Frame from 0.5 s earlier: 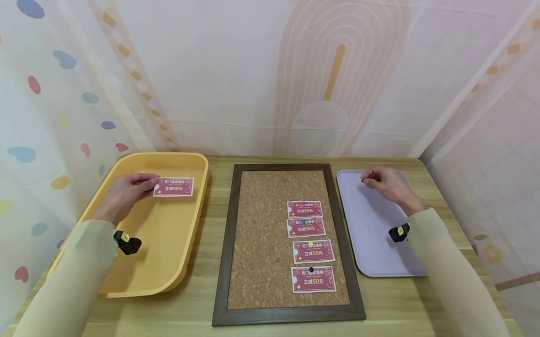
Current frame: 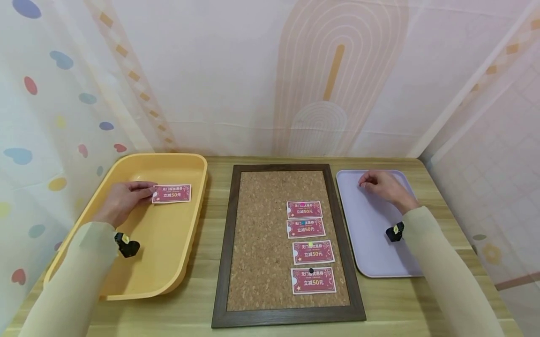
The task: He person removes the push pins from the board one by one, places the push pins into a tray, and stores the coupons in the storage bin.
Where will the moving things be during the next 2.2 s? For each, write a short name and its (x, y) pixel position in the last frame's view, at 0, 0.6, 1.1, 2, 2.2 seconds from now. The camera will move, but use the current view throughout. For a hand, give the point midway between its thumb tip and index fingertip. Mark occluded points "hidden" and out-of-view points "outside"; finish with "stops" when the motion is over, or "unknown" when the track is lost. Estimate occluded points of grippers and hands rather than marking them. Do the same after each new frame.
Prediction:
left hand: (149, 188) (147, 190) (147, 174) (207, 174) (223, 179)
right hand: (348, 185) (346, 189) (347, 185) (331, 182) (324, 184)

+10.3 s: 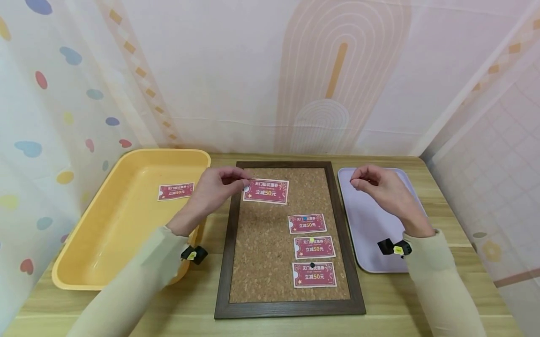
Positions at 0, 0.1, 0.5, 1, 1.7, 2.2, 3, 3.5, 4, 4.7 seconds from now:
pink coupon: (266, 191) (262, 191) (242, 191) (214, 186) (181, 191) (171, 197) (170, 207) (171, 210) stops
pink push pin: (351, 182) (353, 182) (363, 179) (376, 176) (383, 177) (380, 181) (377, 189) (375, 193) stops
left hand: (238, 181) (234, 181) (214, 181) (185, 177) (154, 183) (145, 191) (146, 199) (148, 202) (148, 204) (145, 189)
right hand: (339, 182) (341, 181) (350, 180) (363, 177) (370, 178) (367, 182) (364, 189) (362, 192) (361, 194) (359, 187)

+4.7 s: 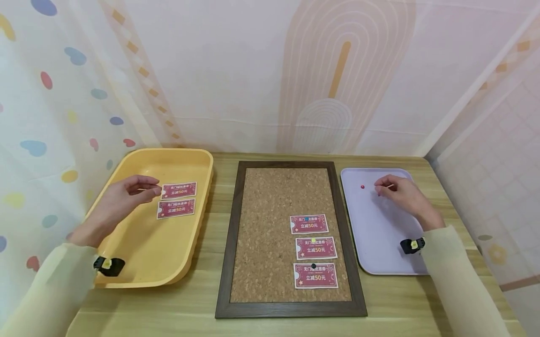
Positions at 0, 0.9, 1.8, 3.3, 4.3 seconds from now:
left hand: (148, 188) (201, 188) (261, 206) (288, 215) (287, 215)
right hand: (361, 188) (345, 188) (318, 202) (295, 216) (295, 218)

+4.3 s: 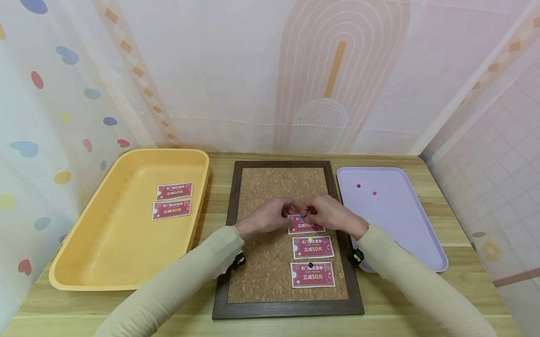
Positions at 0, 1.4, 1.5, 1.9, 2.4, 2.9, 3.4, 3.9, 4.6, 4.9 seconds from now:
pink coupon: (306, 224) (306, 224) (306, 224) (306, 223) (306, 223) (307, 223) (306, 224) (305, 220) (301, 211) (292, 209)
blue push pin: (303, 216) (304, 218) (303, 218) (304, 218) (304, 217) (303, 217) (306, 216) (316, 209) (327, 200) (333, 198)
left hand: (284, 215) (283, 218) (283, 218) (283, 218) (283, 218) (283, 218) (283, 217) (282, 211) (277, 204) (267, 201)
right hand: (292, 217) (292, 217) (293, 217) (292, 218) (292, 218) (292, 218) (295, 218) (304, 208) (317, 200) (323, 198)

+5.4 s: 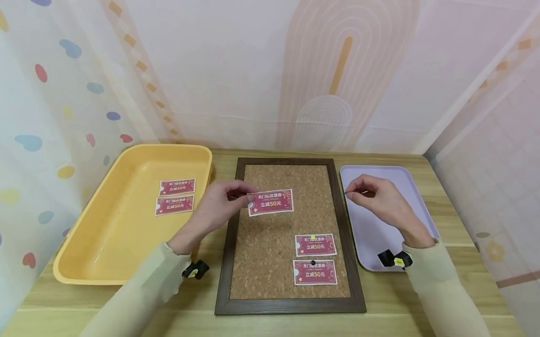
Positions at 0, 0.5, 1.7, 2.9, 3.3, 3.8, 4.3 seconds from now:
pink coupon: (271, 202) (241, 196) (185, 198) (172, 214) stops
blue push pin: (345, 194) (356, 193) (369, 192) (365, 199) stops
left hand: (244, 195) (214, 190) (160, 190) (150, 204) (149, 206) (152, 186) (192, 186)
right hand: (335, 194) (345, 193) (357, 192) (353, 198) (352, 198) (352, 196) (346, 197)

